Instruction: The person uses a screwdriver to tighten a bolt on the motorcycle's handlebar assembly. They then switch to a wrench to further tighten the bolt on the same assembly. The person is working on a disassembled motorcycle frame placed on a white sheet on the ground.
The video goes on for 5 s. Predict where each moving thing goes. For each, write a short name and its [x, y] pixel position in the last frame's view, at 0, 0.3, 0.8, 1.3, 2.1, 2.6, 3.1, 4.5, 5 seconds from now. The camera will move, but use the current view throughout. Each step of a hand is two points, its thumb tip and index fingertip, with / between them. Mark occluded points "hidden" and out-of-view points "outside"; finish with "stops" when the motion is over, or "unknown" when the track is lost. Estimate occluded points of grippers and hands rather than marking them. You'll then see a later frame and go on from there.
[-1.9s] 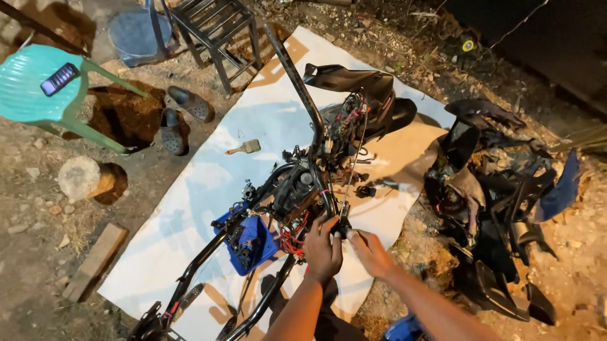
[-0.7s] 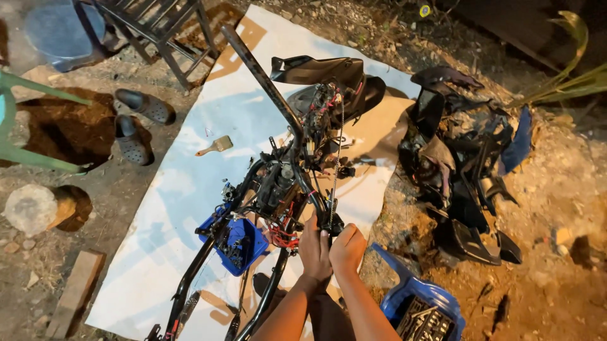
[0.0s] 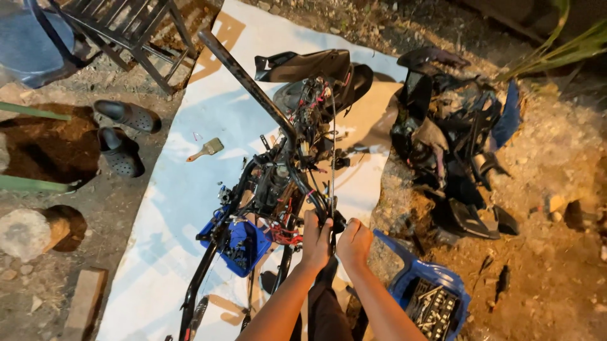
left hand: [329, 218]/[319, 225] [330, 218]/[323, 221] [330, 219]/[319, 225] [327, 222]/[320, 225] [322, 219]/[318, 222] [324, 218]/[319, 221] [323, 216]/[316, 223] [326, 219]/[320, 218] [321, 217]/[307, 204]
right hand: [354, 220]/[347, 231] [352, 219]/[346, 233] [353, 218]/[347, 234] [350, 220]/[346, 229] [357, 220]/[343, 230] [349, 219]/[340, 235] [345, 218]/[344, 222] [349, 214]/[339, 225] [341, 212]/[343, 219]

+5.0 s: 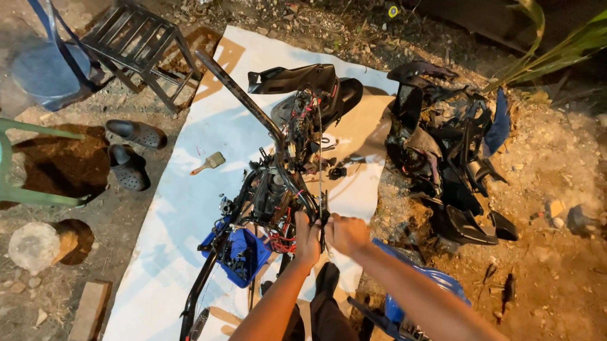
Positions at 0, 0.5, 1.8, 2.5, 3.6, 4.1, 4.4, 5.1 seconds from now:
metal ratchet wrench: [325, 220] hidden [321, 217] hidden [350, 251] [357, 263] [362, 266] [387, 334]
left hand: [316, 219]/[303, 207] [317, 218]/[315, 212] [316, 219]/[314, 211] [319, 214]/[312, 216] [332, 208]/[314, 204] [329, 206]/[300, 195] [325, 210]/[308, 204] outside/[374, 340]
right hand: [334, 212]/[337, 220] [337, 210]/[335, 224] [324, 219]/[335, 220] [335, 210]/[338, 214] [356, 237]/[353, 254] [359, 244]/[358, 263] [362, 248]/[364, 263] [387, 319]/[380, 338]

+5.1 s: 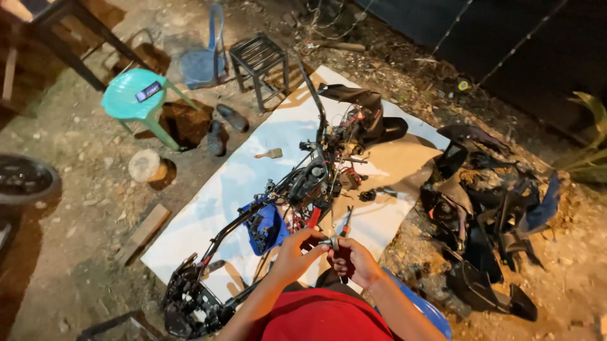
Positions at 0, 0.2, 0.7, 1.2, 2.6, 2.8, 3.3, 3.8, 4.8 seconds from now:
metal ratchet wrench: [337, 251] [352, 265] outside outside outside outside outside outside outside
small chrome socket: [324, 243] [341, 261] [408, 293] hidden hidden hidden hidden hidden hidden
left hand: [326, 247]/[323, 238] [344, 260]/[342, 254] [411, 295]/[402, 296] outside outside outside outside outside outside
right hand: [341, 241]/[331, 252] [357, 259]/[351, 271] outside outside outside outside outside outside outside

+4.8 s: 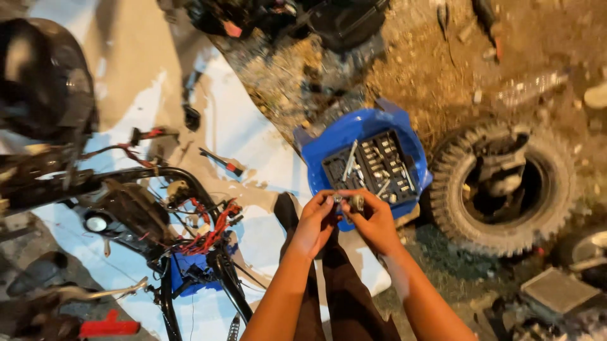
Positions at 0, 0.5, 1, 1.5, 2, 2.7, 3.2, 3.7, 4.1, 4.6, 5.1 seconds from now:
metal ratchet wrench: [357, 205] [313, 240] [159, 276] [149, 263] [150, 257] [139, 255] [49, 225] outside outside [27, 223] [38, 221]
small chrome socket: [338, 199] [177, 260] outside outside outside outside hidden hidden hidden hidden hidden
left hand: [330, 198]/[338, 195] [179, 270]/[179, 258] outside outside outside outside outside outside outside outside outside
right hand: [344, 207]/[341, 196] [301, 247]/[296, 233] [160, 288]/[147, 280] [150, 277]/[138, 270] [148, 270]/[139, 263] [141, 266]/[125, 262] [29, 208]/[46, 232] outside/[6, 227] outside [22, 228]/[34, 215] [25, 226]/[50, 206]

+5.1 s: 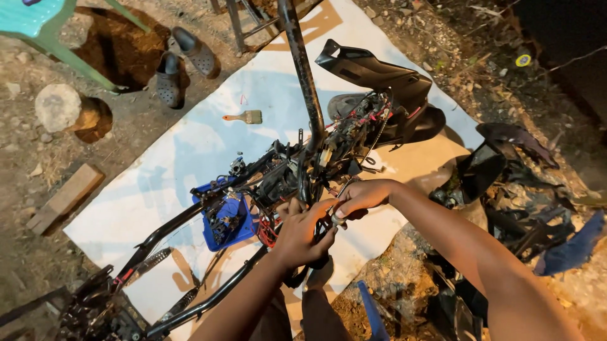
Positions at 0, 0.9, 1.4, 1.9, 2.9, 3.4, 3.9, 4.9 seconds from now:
left hand: [332, 231]/[334, 200] [337, 232]/[341, 205] [335, 229]/[337, 205] [328, 233]/[330, 200] [323, 251]/[293, 219] [324, 248]/[295, 217] [323, 241]/[300, 212] [330, 248]/[305, 216]
right hand: [339, 214]/[351, 222] [342, 217]/[351, 223] [346, 217]/[361, 238] [331, 240]/[353, 223] [328, 238]/[346, 234] [330, 230]/[345, 236] [333, 211]/[346, 237] [336, 199]/[343, 209]

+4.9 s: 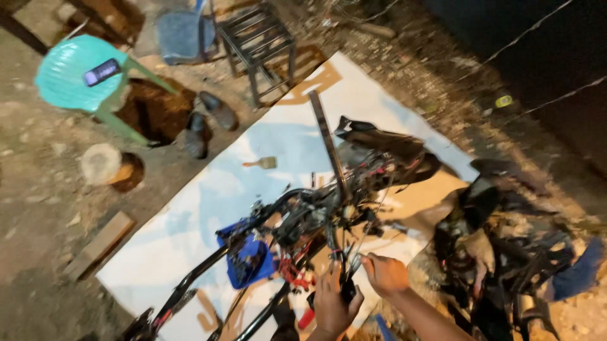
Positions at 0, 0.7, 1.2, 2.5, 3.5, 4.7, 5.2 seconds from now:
left hand: [358, 288]/[335, 261] [355, 286]/[335, 263] [355, 285]/[332, 260] [360, 266]/[351, 252] [355, 270]/[349, 256] [352, 273]/[348, 264] [358, 272]/[348, 260]
right hand: [357, 244]/[363, 252] [365, 265]/[365, 260] [351, 257]/[370, 281] [361, 262]/[367, 274] [353, 272]/[366, 256] [350, 276]/[365, 258] [358, 268]/[365, 248]

